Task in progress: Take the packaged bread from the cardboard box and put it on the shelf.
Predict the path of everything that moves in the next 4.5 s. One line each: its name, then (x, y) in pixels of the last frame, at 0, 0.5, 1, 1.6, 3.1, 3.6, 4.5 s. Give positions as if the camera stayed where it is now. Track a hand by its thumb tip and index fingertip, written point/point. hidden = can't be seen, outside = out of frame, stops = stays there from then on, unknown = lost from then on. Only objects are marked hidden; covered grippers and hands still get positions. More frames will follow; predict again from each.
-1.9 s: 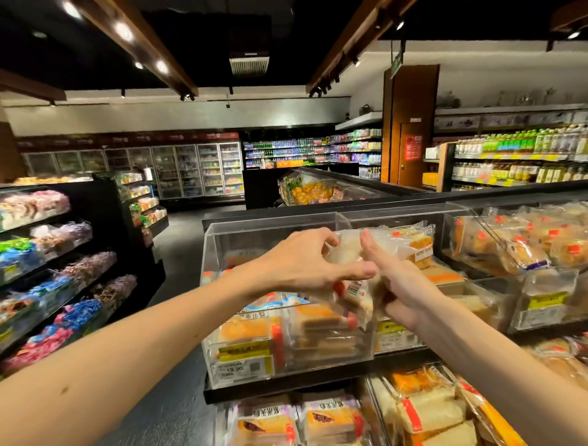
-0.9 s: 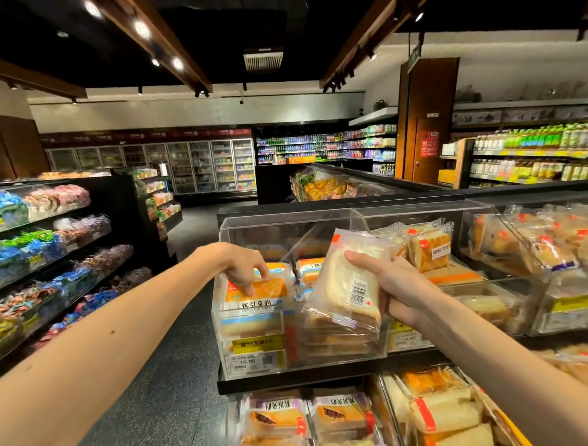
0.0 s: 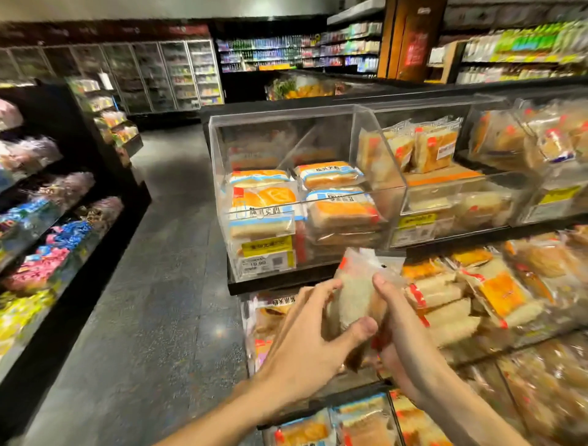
purple-label sandwich bread pack: (360, 299) (311, 328) (302, 340) (297, 317) hidden hidden hidden
purple-label sandwich bread pack: hidden (348, 345) (341, 294) (357, 297) hidden hidden hidden
left hand: (379, 327)/(356, 281) (337, 343)/(313, 330) (305, 333)/(297, 325) (291, 314)/(285, 318) unknown
right hand: (363, 283)/(349, 277) (331, 360)/(325, 317) (375, 322)/(349, 292) (333, 302)/(337, 307) unknown

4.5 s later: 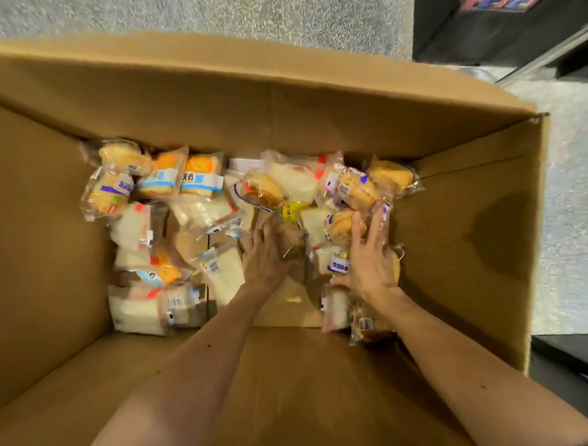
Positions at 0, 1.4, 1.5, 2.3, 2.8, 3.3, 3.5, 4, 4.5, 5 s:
round bun pack with blue stripe: (347, 230) hidden hidden hidden hidden hidden hidden outside outside outside

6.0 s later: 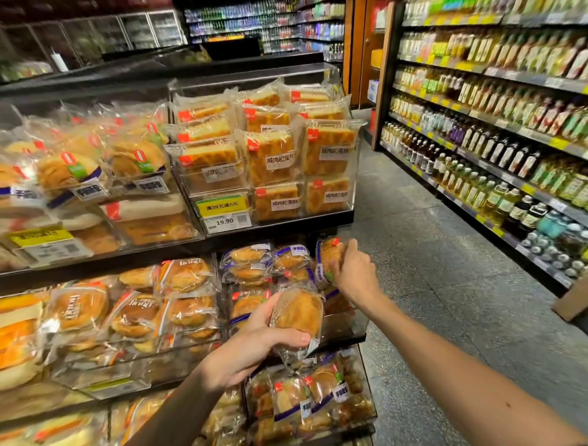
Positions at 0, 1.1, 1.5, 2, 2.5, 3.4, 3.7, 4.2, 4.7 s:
round bun pack with blue stripe: (299, 317) (287, 276) (330, 273) (325, 253) (286, 247) (260, 268) hidden hidden hidden
left hand: (309, 343)/(304, 301) (306, 289)/(284, 272) (323, 282)/(314, 276) (314, 268)/(310, 244) (268, 271)/(264, 258) (85, 337)/(80, 335) unknown
right hand: (337, 259)/(345, 253) (320, 270)/(322, 276) (328, 291)/(346, 275) (325, 256)/(341, 248) (288, 240)/(300, 238) (135, 352)/(147, 312) outside unknown

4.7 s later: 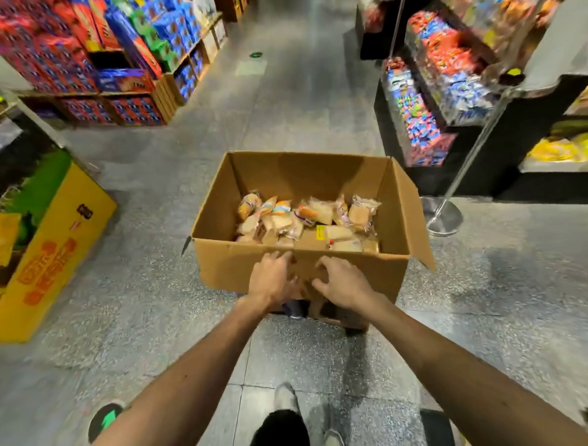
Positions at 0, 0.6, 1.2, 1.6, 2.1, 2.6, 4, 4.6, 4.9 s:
blue-label sandwich bread pack: hidden hidden hidden (341, 257) (330, 259) (329, 257) outside hidden hidden
purple-label sandwich bread pack: hidden (337, 239) (337, 239) (337, 239) (333, 234) (333, 235) outside hidden hidden
blue-label sandwich bread pack: hidden (335, 225) (335, 235) (335, 242) (333, 237) (330, 232) hidden hidden hidden
blue-label sandwich bread pack: hidden (286, 240) (290, 259) (298, 245) (319, 233) (317, 232) outside hidden hidden
left hand: (298, 274)/(294, 262) (273, 245)/(275, 242) (288, 260)/(282, 249) (299, 244)/(296, 243) (320, 228)/(317, 228) (315, 227)/(315, 233) outside unknown
right hand: (312, 280)/(316, 266) (315, 241)/(322, 240) (331, 256)/(335, 230) (343, 242)/(353, 245) (323, 244)/(336, 248) (326, 243)/(335, 243) unknown

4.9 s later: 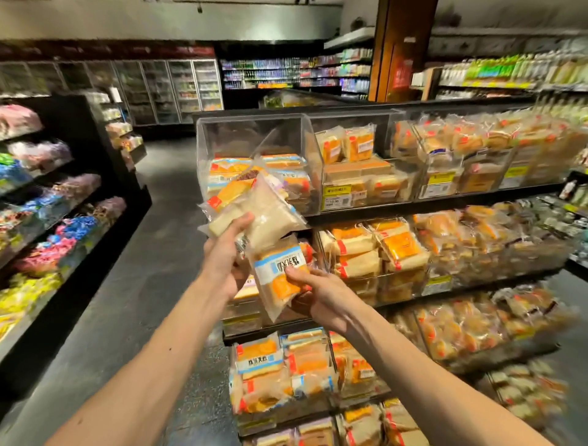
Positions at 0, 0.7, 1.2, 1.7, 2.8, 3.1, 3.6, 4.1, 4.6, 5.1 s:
blue-label sandwich bread pack: (282, 274) (284, 171) (239, 158) (243, 158) (234, 150) stops
purple-label sandwich bread pack: (231, 193) (207, 139) (178, 112) (180, 110) (292, 247) (291, 246) stops
blue-label sandwich bread pack: hidden hidden hidden hidden (250, 222) (251, 228) (253, 229) (271, 159) (275, 149) (273, 150)
blue-label sandwich bread pack: (262, 217) (217, 177) (180, 146) (181, 142) (247, 247) (247, 256) (247, 255) (261, 188) (224, 140) (223, 124)
left hand: (256, 219)/(249, 216) (221, 173)/(207, 160) (182, 140)/(177, 129) (179, 134)/(179, 128) (250, 241)/(249, 236) (247, 253)/(247, 243) (246, 250)/(248, 240) (259, 183)/(259, 170) (222, 129)/(221, 122) (229, 124)/(223, 112)
right hand: (282, 273)/(278, 270) (300, 156)/(299, 154) (240, 147)/(244, 144) (239, 150)/(250, 144) (301, 266)/(295, 253) (299, 261)/(285, 256) (278, 231)/(279, 237) (275, 168)/(274, 173) (294, 159)/(291, 150) (269, 144)/(275, 149)

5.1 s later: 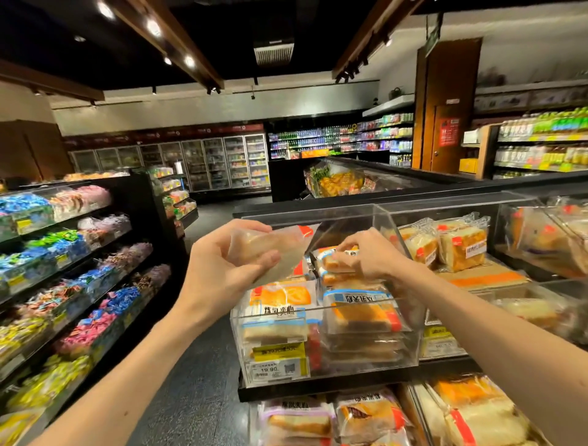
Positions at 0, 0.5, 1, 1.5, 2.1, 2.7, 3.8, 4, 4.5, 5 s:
blue-label sandwich bread pack: (338, 260) (350, 259) (362, 258) (362, 258) hidden hidden hidden hidden hidden hidden
blue-label sandwich bread pack: (271, 250) (307, 258) (288, 255) (260, 266) hidden hidden hidden hidden hidden hidden
left hand: (281, 252)/(271, 232) (292, 274)/(298, 259) (275, 256)/(286, 244) (232, 283)/(230, 279) unknown
right hand: (332, 251)/(340, 255) (315, 251)/(323, 255) (290, 252)/(302, 244) (271, 283)/(280, 276) unknown

